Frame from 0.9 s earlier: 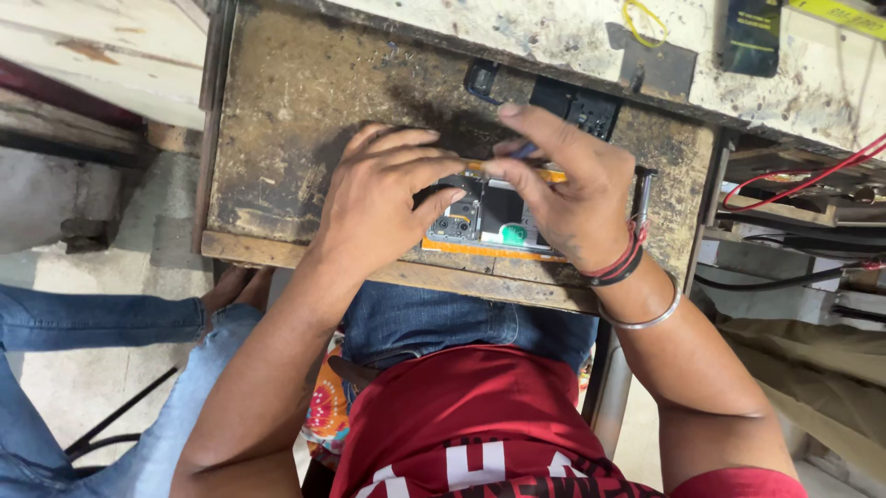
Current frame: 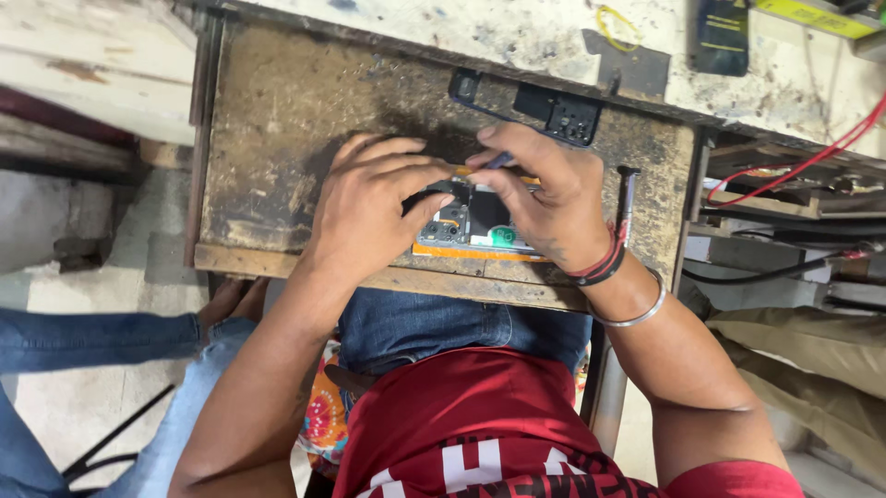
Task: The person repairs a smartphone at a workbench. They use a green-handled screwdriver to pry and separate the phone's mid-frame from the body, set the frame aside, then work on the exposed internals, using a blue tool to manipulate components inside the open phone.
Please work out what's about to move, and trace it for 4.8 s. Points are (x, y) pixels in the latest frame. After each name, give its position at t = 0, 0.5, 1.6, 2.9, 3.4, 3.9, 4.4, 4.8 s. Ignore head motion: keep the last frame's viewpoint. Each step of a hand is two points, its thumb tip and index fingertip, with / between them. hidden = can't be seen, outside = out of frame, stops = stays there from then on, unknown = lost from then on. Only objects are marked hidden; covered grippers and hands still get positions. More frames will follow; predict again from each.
blue precision screwdriver: (496, 162) (484, 164) (695, 33) (528, 180) (532, 177) (531, 177) (566, 175) (538, 184)
left hand: (448, 201)/(444, 174) (445, 197)/(439, 168) (453, 196)/(447, 156) (452, 186)/(450, 169) (449, 188)/(446, 177) (450, 187)/(445, 180) (457, 194)/(452, 143) (459, 198)/(457, 156)
right hand: (472, 176)/(485, 134) (472, 180)/(484, 130) (652, 26)/(719, 34) (517, 183)/(557, 169) (521, 178)/(565, 163) (517, 181)/(560, 165) (533, 181)/(594, 155) (503, 196)/(551, 148)

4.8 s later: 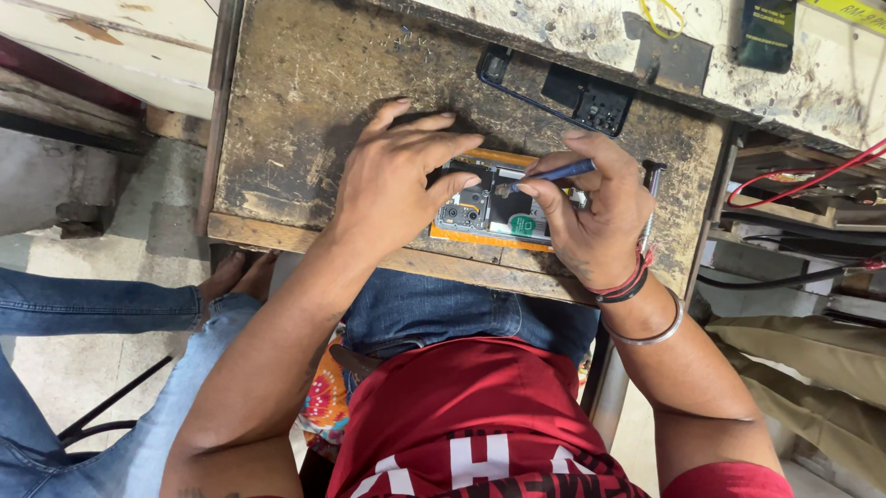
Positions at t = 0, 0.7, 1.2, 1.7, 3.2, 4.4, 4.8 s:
blue precision screwdriver: (559, 173) (504, 184) (500, 183) (507, 174) outside (592, 116) (562, 132)
left hand: (475, 183)/(477, 139) (472, 180)/(477, 145) (469, 178)/(476, 146) (462, 178)/(466, 148) (458, 176)/(456, 144) (476, 172)/(479, 119) (484, 180)/(482, 151)
right hand: (522, 183)/(576, 136) (496, 195)/(502, 152) (493, 192)/(497, 152) (492, 190)/(496, 147) outside (577, 109)/(655, 60) (543, 134)/(600, 99)

